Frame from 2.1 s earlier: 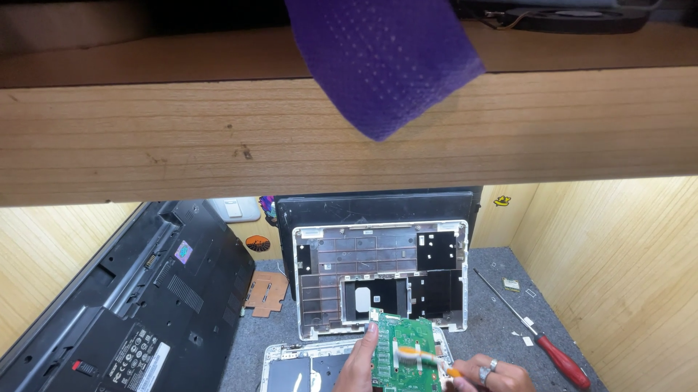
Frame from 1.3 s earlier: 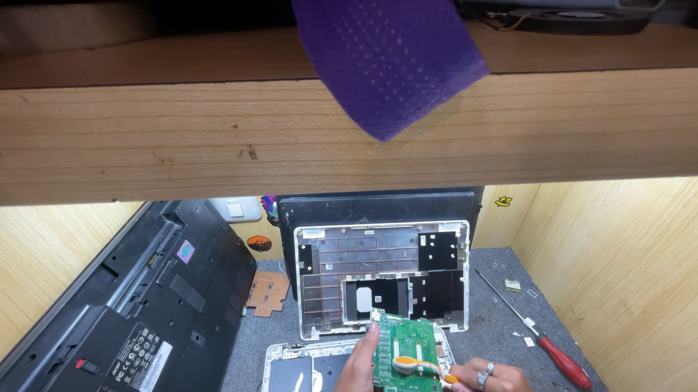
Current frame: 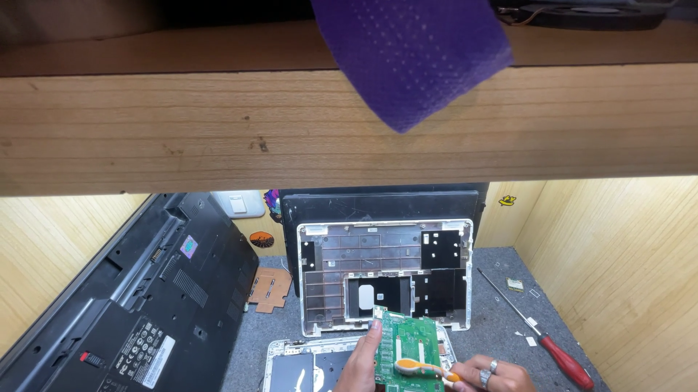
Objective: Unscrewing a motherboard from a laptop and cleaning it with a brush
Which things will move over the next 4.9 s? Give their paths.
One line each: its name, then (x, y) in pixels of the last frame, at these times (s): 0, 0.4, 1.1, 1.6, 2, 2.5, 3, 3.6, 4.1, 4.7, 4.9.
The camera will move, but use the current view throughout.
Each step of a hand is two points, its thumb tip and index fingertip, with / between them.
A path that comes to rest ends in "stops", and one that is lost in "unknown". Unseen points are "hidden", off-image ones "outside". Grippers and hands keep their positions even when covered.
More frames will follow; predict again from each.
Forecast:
orange and white toothbrush: (449, 376) (448, 377) (453, 345) (448, 344) (449, 344) (441, 362) (437, 365) (447, 337) (443, 344) (454, 336) (458, 334)
left hand: (376, 312)/(374, 327) (376, 313)/(372, 328) (372, 317)/(371, 320) (369, 313)/(366, 328) (370, 315)/(370, 321) (370, 315)/(368, 326) (371, 315)/(402, 331) (371, 317)/(371, 320) (375, 321)/(428, 334) (402, 336)/(394, 350) (399, 346)/(393, 359)
right hand: (450, 387)/(447, 370) (452, 389)/(445, 371) (478, 356)/(452, 333) (475, 355)/(458, 341) (474, 354)/(458, 340) (441, 373)/(445, 350) (443, 382)/(441, 352) (481, 352)/(461, 336) (468, 357)/(455, 340) (487, 349)/(467, 332) (495, 347)/(472, 331)

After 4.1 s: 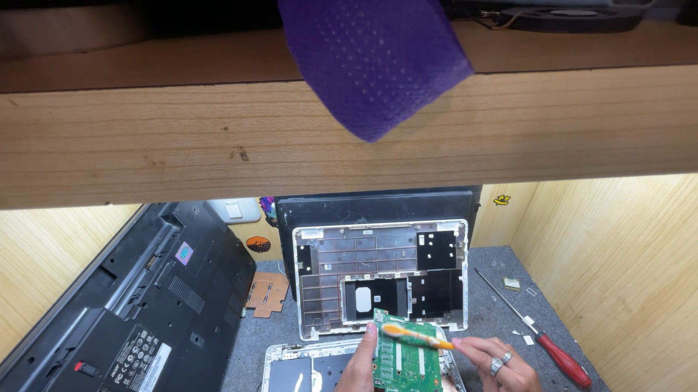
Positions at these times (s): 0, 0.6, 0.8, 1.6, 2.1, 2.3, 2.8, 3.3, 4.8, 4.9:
orange and white toothbrush: (441, 344) (452, 336) (456, 334) (462, 337) (455, 345) (449, 350) (447, 339) (441, 353) (448, 340) (448, 342)
left hand: (372, 323)/(426, 335) (400, 337)/(392, 351) (396, 348)/(392, 360) (395, 348)/(390, 363) (375, 324)/(377, 329) (372, 322)/(371, 328) (368, 319)/(366, 325) (369, 322)/(367, 323) (372, 327)/(397, 330) (371, 327)/(382, 327)
right hand: (465, 357)/(452, 340) (484, 348)/(464, 332) (492, 346)/(469, 330) (498, 344)/(472, 330) (487, 351)/(464, 337) (474, 355)/(458, 341) (482, 350)/(458, 335) (438, 379)/(450, 346) (486, 350)/(460, 336) (477, 352)/(458, 339)

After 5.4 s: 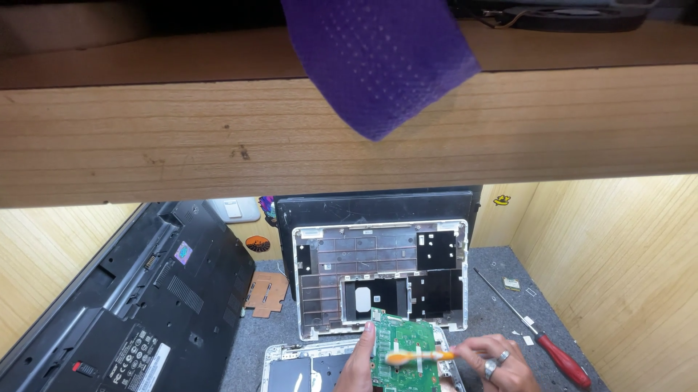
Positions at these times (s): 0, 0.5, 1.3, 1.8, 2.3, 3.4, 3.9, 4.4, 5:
orange and white toothbrush: (443, 356) (437, 363) (435, 358) (447, 338) (447, 352) (455, 348) (460, 346) (458, 349) (454, 385)
left hand: (369, 325)/(364, 316) (396, 340)/(366, 321) (368, 318)/(365, 321) (406, 305)/(452, 337) (438, 381)/(366, 330) (361, 316)/(361, 320) (365, 320)/(360, 315) (362, 319)/(360, 316) (364, 316)/(363, 325)
right hand: (464, 364)/(451, 347) (446, 388)/(445, 353) (438, 387)/(443, 349) (474, 350)/(458, 332) (470, 356)/(455, 346) (471, 355)/(467, 346) (473, 352)/(474, 346) (470, 354)/(471, 350) (450, 391)/(455, 382)

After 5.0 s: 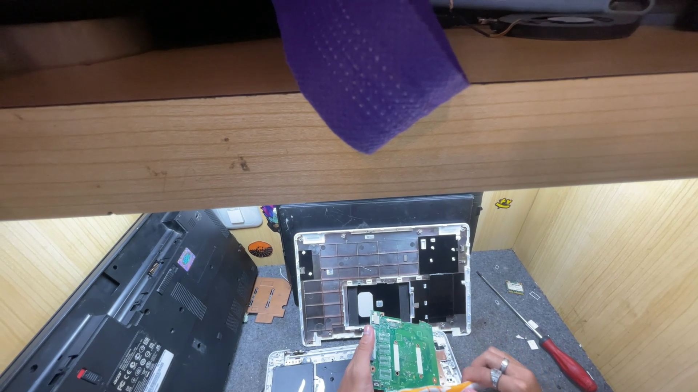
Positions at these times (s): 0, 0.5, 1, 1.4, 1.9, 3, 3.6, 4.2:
green laptop motherboard: (406, 370) (405, 370) (407, 370) (405, 369) (406, 369) outside outside outside
orange and white toothbrush: (456, 388) (463, 390) (463, 388) (457, 373) (458, 367) outside outside (465, 360)
left hand: (365, 320)/(365, 329) (364, 321)/(364, 324) (365, 320)/(367, 327) (365, 321)/(424, 335) (366, 323)/(367, 326) (367, 344)/(372, 335) (362, 343)/(361, 333) (360, 341)/(361, 330)
right hand: outside/(457, 385) (445, 391)/outside (447, 387)/outside (464, 371)/(462, 370) (469, 371)/(467, 365) outside outside (479, 365)/(479, 359)

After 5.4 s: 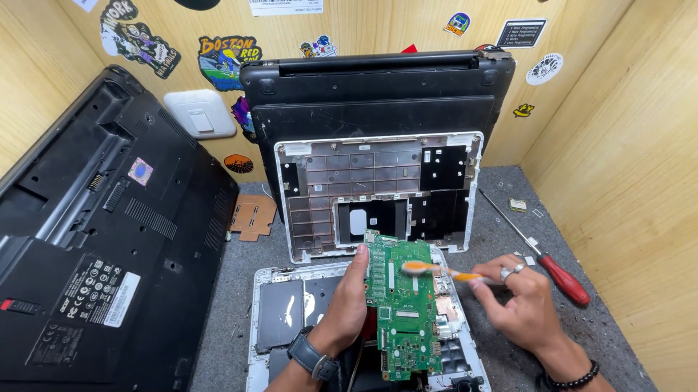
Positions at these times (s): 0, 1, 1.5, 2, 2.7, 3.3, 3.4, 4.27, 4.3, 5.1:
green laptop motherboard: (404, 304) (384, 279) (391, 240) (393, 247) (425, 261) (507, 210) (499, 211) (480, 218) (480, 218) (467, 216)
orange and white toothbrush: (462, 277) (462, 317) (484, 264) (488, 255) (505, 241) hidden hidden (530, 263) stops
black and red handled screwdriver: (365, 338) (365, 338) (365, 338) (365, 338) (365, 338) hidden hidden (363, 259) (363, 259) (366, 280)
left hand: (358, 251)/(361, 244) (329, 239)/(331, 245) (343, 236)/(375, 233) (368, 246)/(354, 263) (410, 279)/(414, 264) (415, 291)/(416, 249) (405, 284)/(412, 247) (361, 288)/(390, 245) (361, 288)/(390, 245) (369, 276)/(384, 238)
right hand: (473, 281)/(471, 278) (467, 314)/(460, 307) (492, 270)/(494, 264) (493, 267)/(493, 258) (515, 260)/(510, 242) (531, 249)/(532, 249) (514, 250)/(510, 237) (482, 263)/(505, 238) (482, 263)/(506, 236) (489, 252)/(507, 219)

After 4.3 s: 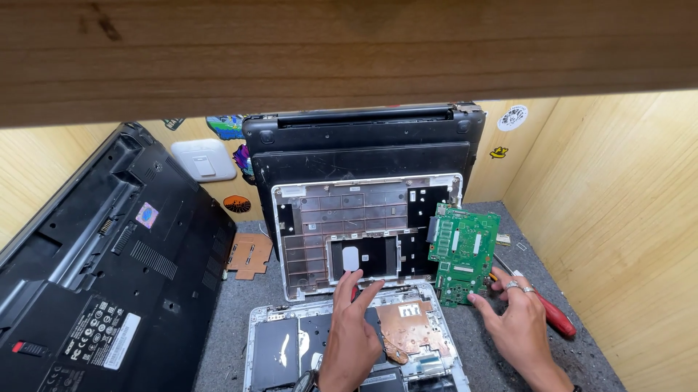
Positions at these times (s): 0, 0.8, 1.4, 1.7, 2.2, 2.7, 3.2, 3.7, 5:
green laptop motherboard: (464, 254) (450, 253) stops
black and red handled screwdriver: (356, 296) (358, 318) (346, 327) (278, 327) (235, 354) (353, 319) (365, 298) (361, 306) (345, 317)
left hand: (354, 327)/(381, 282) (362, 314)/(375, 275) (340, 280)/(344, 255) (255, 269)/(258, 241) (211, 299)/(214, 265) (391, 269)/(402, 227) (398, 288)/(397, 273) (396, 298)/(395, 289) (364, 307)/(408, 289)
right hand: (472, 298)/(493, 270) (477, 286)/(491, 254) (475, 291)/(477, 280) (437, 362)/(430, 327) outside/(407, 362) (372, 353)/(373, 334) (366, 347)/(376, 338) (363, 348)/(364, 347) (364, 350)/(357, 360)

